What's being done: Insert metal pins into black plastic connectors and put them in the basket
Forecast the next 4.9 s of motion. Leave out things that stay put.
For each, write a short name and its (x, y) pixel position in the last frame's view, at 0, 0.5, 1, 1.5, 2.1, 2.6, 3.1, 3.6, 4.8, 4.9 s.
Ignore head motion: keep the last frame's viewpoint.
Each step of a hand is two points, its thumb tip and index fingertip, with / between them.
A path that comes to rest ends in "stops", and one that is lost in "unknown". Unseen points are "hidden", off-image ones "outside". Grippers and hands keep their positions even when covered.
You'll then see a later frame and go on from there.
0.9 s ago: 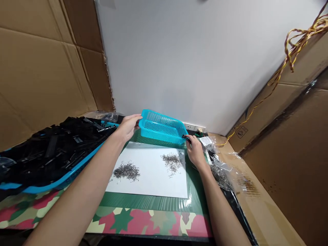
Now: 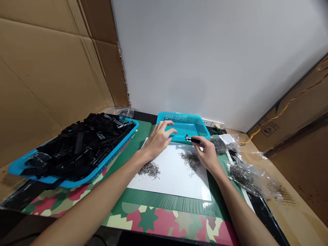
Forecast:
long black plastic connector: (193, 140) (185, 149) (182, 152) (181, 153) (184, 159) (180, 155) (180, 156) (182, 158) (185, 168) (185, 170)
thin metal insertion tool: (224, 175) (224, 175) (218, 168) (213, 155) (204, 165) (202, 161) (196, 164) (193, 170) (198, 161) (196, 162)
left hand: (171, 135)/(176, 133) (181, 152)/(185, 144) (179, 146)/(182, 153) (180, 154)/(183, 153) (185, 166)/(187, 165) (187, 167)/(192, 168) (187, 168)/(187, 175) (183, 171)/(185, 175) (184, 172)/(188, 170) (185, 176)/(188, 173)
right hand: (194, 143)/(190, 139) (187, 151)/(182, 148) (220, 169)/(220, 171) (215, 161)/(214, 164) (202, 171)/(202, 174) (195, 162)/(196, 166) (190, 167)/(189, 169) (189, 172)/(186, 174) (194, 162)/(196, 168) (193, 164)/(195, 170)

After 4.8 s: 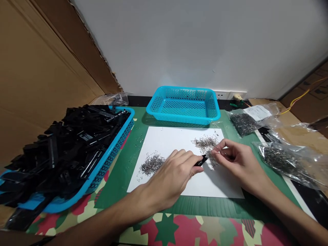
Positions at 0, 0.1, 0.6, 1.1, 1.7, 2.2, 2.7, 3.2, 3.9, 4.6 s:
long black plastic connector: (201, 161) (202, 163) (203, 166) (202, 166) (203, 165) (203, 166) (203, 165) (190, 142) (171, 121) (171, 125)
thin metal insertion tool: (220, 152) (217, 154) (217, 156) (215, 160) (228, 143) (218, 149) (216, 152) (221, 141) (184, 175) (174, 171)
left hand: (201, 168)/(205, 162) (204, 172)/(207, 166) (207, 177)/(207, 167) (208, 176)/(206, 169) (202, 175)/(207, 166) (201, 177)/(203, 174) (196, 170)/(207, 172) (194, 147)/(195, 136) (174, 130)/(180, 133) (173, 135)/(180, 136)
right hand: (212, 152)/(216, 158) (211, 154)/(214, 160) (210, 158)/(214, 162) (210, 160)/(212, 163) (228, 141)/(222, 140) (212, 152)/(215, 153) (212, 152)/(214, 154) (219, 144)/(217, 143) (188, 173)/(184, 173) (176, 171)/(173, 174)

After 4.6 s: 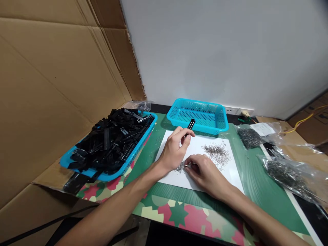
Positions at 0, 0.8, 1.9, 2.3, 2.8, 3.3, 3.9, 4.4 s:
long black plastic connector: (189, 128) (203, 139) (195, 153) (196, 156) (199, 153) (210, 150) (187, 130) (188, 132)
thin metal insertion tool: (187, 166) (211, 148) (221, 158) (214, 162) (218, 161) (218, 161) (207, 163) (191, 162)
left hand: (191, 135)/(195, 137) (204, 148)/(205, 152) (188, 160)/(186, 165) (192, 161)/(186, 167) (195, 162)/(195, 165) (211, 161)/(210, 165) (190, 135)/(193, 138) (190, 137)/(195, 140)
right hand: (188, 167)/(186, 169) (207, 149)/(208, 154) (218, 158)/(216, 162) (214, 162)/(212, 164) (211, 164)/(213, 168) (210, 161)/(211, 162) (210, 161)/(205, 163) (192, 164)/(188, 166)

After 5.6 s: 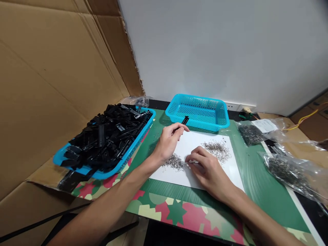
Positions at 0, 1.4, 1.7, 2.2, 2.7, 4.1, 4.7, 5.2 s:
long black plastic connector: (182, 124) (186, 125) (188, 126) (193, 129) (191, 124) (167, 116) stops
thin metal insertion tool: (191, 163) (185, 175) (189, 170) stops
left hand: (184, 128)/(189, 132) (187, 129)/(191, 133) (189, 131)/(193, 135) (197, 136)/(198, 139) (191, 131)/(187, 127) (168, 122)/(166, 118) stops
right hand: (192, 164)/(183, 164) (186, 174)/(187, 177) (218, 143)/(215, 146) (225, 141)/(226, 145) (227, 141)/(228, 145) (167, 167)/(167, 159) (167, 168)/(164, 170) (164, 188)/(163, 184)

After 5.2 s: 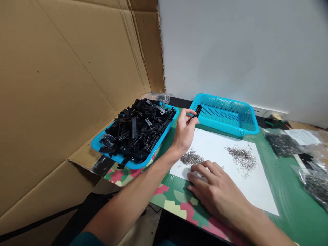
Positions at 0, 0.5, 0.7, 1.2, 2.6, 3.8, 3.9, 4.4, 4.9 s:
long black plastic connector: (196, 113) (199, 113) (199, 114) (202, 118) (226, 134) (230, 135) (231, 133) (235, 139) (235, 143)
left hand: (197, 119)/(196, 115) (198, 120)/(197, 116) (199, 120)/(198, 117) (202, 123)/(203, 120) (231, 145)/(229, 147) (231, 145)/(234, 148) (231, 143)/(235, 144) (234, 151)/(236, 134) (232, 153)/(237, 137)
right hand: (190, 183)/(187, 179) (193, 181)/(187, 170) (202, 189)/(191, 178) (215, 190)/(206, 187) (234, 146)/(232, 148) (237, 151)/(237, 153) (239, 150)/(239, 153) (238, 153)/(234, 156) (235, 154)/(236, 164)

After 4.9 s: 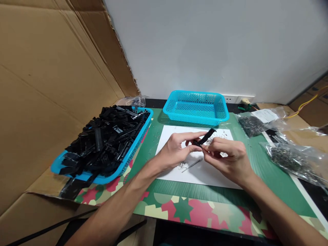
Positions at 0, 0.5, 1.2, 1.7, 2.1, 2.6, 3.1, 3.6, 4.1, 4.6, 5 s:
long black plastic connector: (206, 137) (203, 130) (190, 120) (196, 126) (198, 130) (208, 153) (209, 160) (206, 159) (206, 160) (205, 159) (210, 158)
thin metal insertion tool: (192, 165) (192, 165) (192, 165) (192, 165) (196, 171) (234, 132) (209, 144) (210, 144) (210, 146) (208, 149) (222, 134)
left hand: (203, 148)/(207, 131) (201, 135)/(200, 134) (189, 122)/(189, 125) (193, 126)/(193, 129) (198, 132)/(194, 131) (205, 148)/(204, 147) (203, 162)/(205, 160) (204, 163)/(206, 162) (204, 165)/(206, 163) (205, 164)/(205, 163) (204, 161)/(203, 157)
right hand: (205, 149)/(207, 158) (208, 142)/(202, 135) (208, 151)/(205, 153) (207, 151)/(206, 152) (203, 161)/(203, 167) (224, 138)/(222, 138) (204, 151)/(204, 158) (204, 153)/(204, 160) (204, 154)/(205, 161) (203, 154)/(204, 164) (215, 141)/(214, 148)

